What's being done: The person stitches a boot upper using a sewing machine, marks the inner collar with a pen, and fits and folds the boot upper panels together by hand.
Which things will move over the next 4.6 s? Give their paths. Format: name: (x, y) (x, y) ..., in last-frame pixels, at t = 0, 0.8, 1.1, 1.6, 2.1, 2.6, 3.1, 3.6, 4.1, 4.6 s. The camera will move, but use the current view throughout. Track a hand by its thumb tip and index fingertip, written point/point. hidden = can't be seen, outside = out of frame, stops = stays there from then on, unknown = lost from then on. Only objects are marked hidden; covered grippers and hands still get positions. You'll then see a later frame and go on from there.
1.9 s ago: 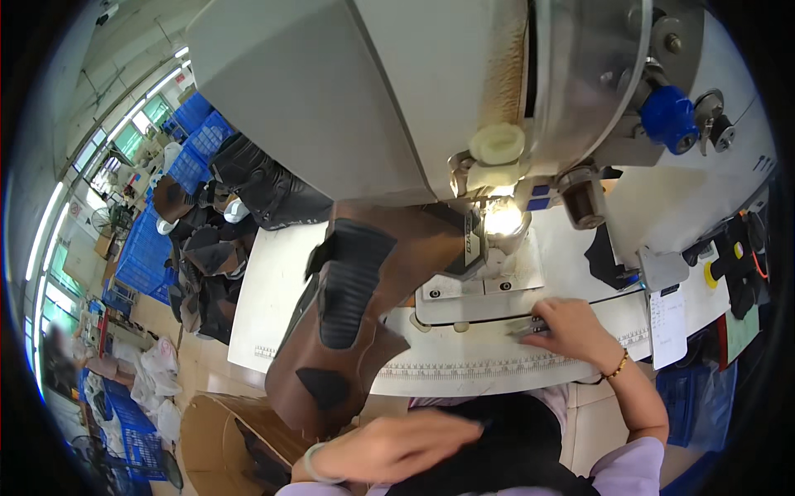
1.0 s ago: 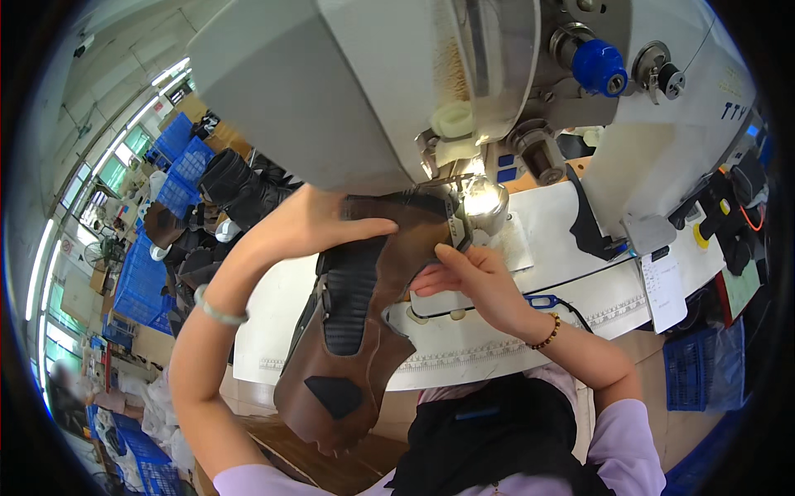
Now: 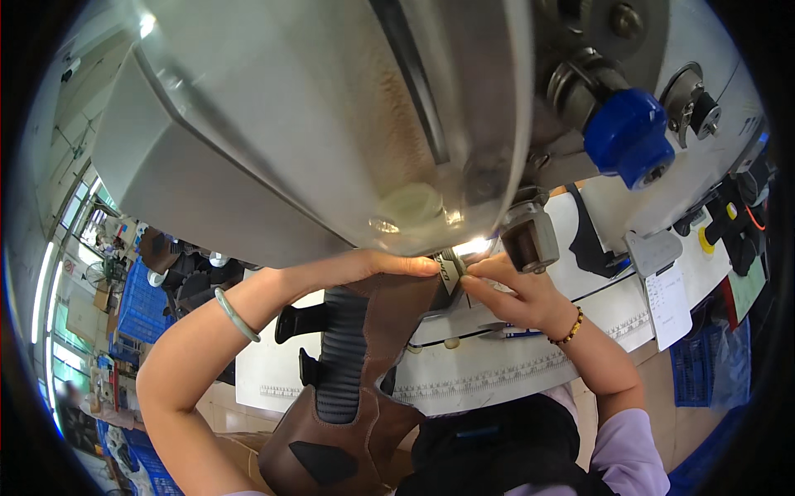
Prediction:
brown and black leather boot upper: (354, 372) (347, 372) (342, 370) (338, 361) (339, 360) (348, 364) (354, 372) (378, 380) (428, 408) (473, 399)
blue thread snips: (514, 331) (514, 331) (514, 331) (514, 331) (514, 331) (514, 331) (514, 331) (508, 333) (596, 313) (596, 313)
right hand: (474, 294)/(463, 282) (470, 294)/(459, 273) (468, 296)/(459, 281) (468, 285)/(454, 272) (464, 283)/(453, 270) (461, 289)/(441, 270) (433, 330)/(429, 288) (521, 346)/(514, 334) (440, 388)/(448, 366) (490, 333)/(496, 335)

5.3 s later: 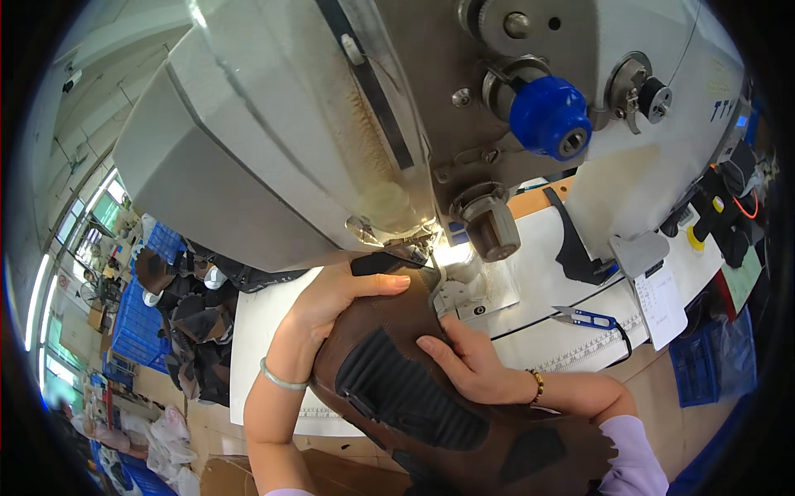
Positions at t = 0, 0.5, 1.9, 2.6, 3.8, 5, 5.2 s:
brown and black leather boot upper: (429, 391) (428, 389) (426, 381) (442, 385) (447, 385) (504, 354) (506, 351)
left hand: (404, 281)/(409, 262) (405, 277)/(410, 258) (392, 262)/(404, 258) (396, 262)/(403, 256) (397, 261)/(405, 254) (416, 292)/(420, 282) (416, 290)/(420, 281)
right hand: (424, 346)/(435, 342) (424, 344)/(431, 333) (421, 325)/(430, 318) (426, 324)/(442, 319) (443, 322)/(455, 310) (488, 303)/(513, 298) (487, 303)/(509, 297)

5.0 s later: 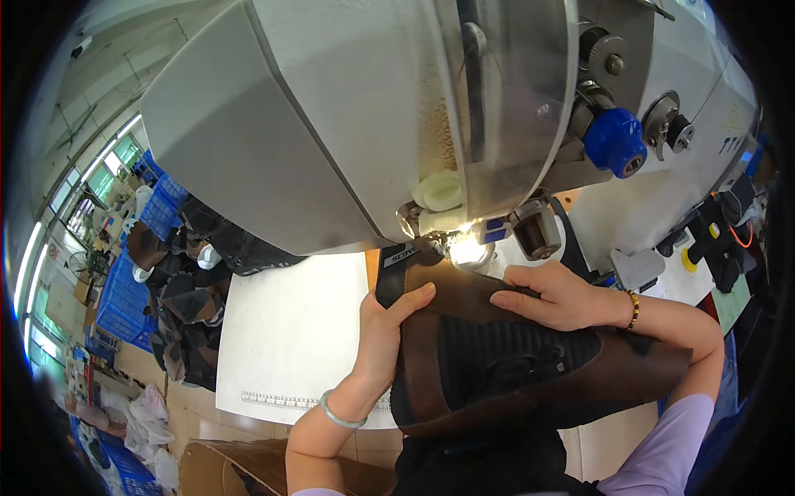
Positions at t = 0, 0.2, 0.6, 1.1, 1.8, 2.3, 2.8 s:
brown and black leather boot upper: (509, 353) (511, 351) (512, 349) (513, 342) (478, 358) (451, 367) (439, 365)
left hand: (429, 287)/(431, 277) (428, 285)/(431, 276) (425, 278)/(427, 273) (425, 268)/(425, 264) (380, 321)/(372, 292) (477, 366)/(388, 311) (439, 393)/(373, 393)
right hand: (497, 303)/(520, 300) (497, 302)/(517, 299) (495, 298)/(513, 292) (492, 285)/(512, 284) (474, 297)/(490, 302) (459, 299)/(471, 307) (460, 299)/(470, 314)

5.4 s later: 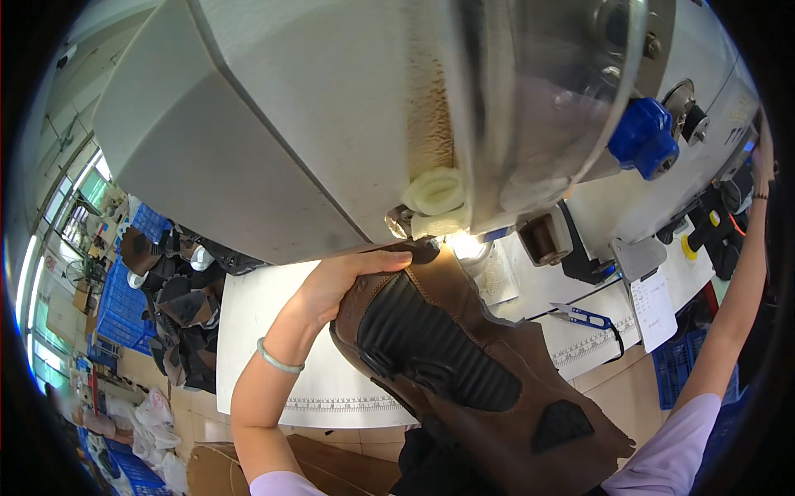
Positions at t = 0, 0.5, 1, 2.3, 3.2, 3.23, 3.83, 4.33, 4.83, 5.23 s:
brown and black leather boot upper: (457, 366) (458, 365) (458, 363) (460, 365) (461, 366) (461, 366) (445, 366) (432, 362) (437, 369) (428, 367)
left hand: (399, 258)/(409, 251) (400, 258)/(409, 253) (397, 259)/(406, 253) (404, 259)/(410, 251) (402, 260)/(406, 250) (401, 260)/(406, 250) (397, 252)/(396, 237) (375, 230)/(375, 222) (426, 359)/(321, 294) (401, 371)/(286, 317)

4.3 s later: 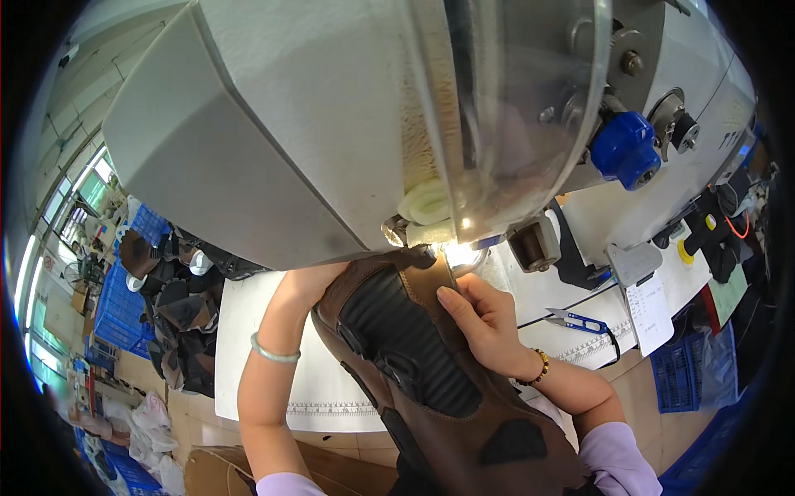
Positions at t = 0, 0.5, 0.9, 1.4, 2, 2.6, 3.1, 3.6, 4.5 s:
brown and black leather boot upper: (429, 366) (433, 373) (425, 371) (427, 364) (428, 358) (427, 349) (424, 341) (409, 335) (390, 337)
left hand: (373, 237)/(374, 229) (423, 363)/(321, 299) (398, 374)/(286, 321) (393, 358)/(285, 305) (392, 344)/(281, 291) (381, 322)/(280, 267) (371, 301)/(314, 263) (356, 275)/(336, 242) (327, 228)/(325, 204)
right hand: (444, 296)/(450, 304) (437, 305)/(456, 314) (438, 303)/(457, 319) (436, 300)/(445, 312) (439, 290)/(445, 290) (442, 287)/(449, 300) (448, 288)/(449, 294) (449, 294)/(449, 293) (492, 231)/(486, 237)

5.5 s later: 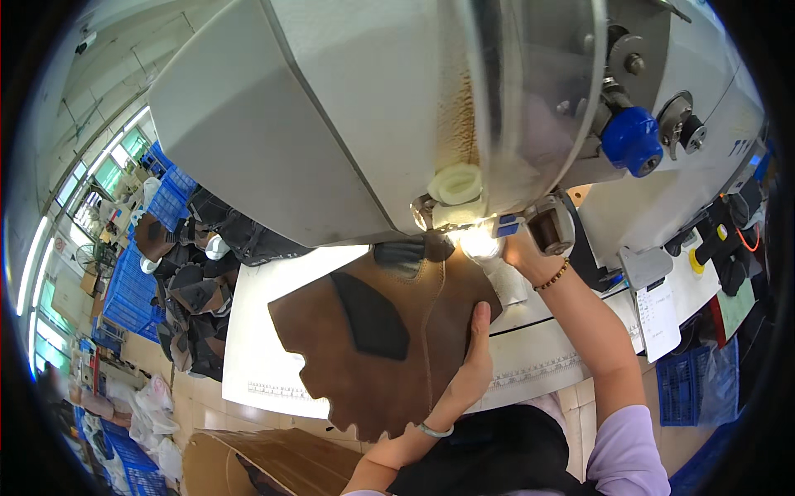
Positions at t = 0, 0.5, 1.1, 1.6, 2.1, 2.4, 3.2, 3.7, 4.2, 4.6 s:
brown and black leather boot upper: (383, 320) (361, 296) (359, 282) (370, 270) (365, 263) (291, 266) (331, 409) (316, 404) (318, 398) (355, 436)
left hand: (477, 311)/(477, 293) (457, 301)/(458, 290) (444, 290)/(445, 283) (433, 267)/(434, 275) (424, 263)/(431, 261) (358, 278)/(358, 270) outside outside outside (253, 467)/(242, 454)
right hand: (479, 199)/(464, 201) (497, 193)/(474, 194) (503, 205)/(484, 201) (506, 207)/(492, 202) (502, 197)/(498, 221) (503, 286)/(489, 284) (363, 406)/(362, 366) (353, 415)/(351, 372) (319, 369)/(317, 343) (364, 415)/(339, 389)

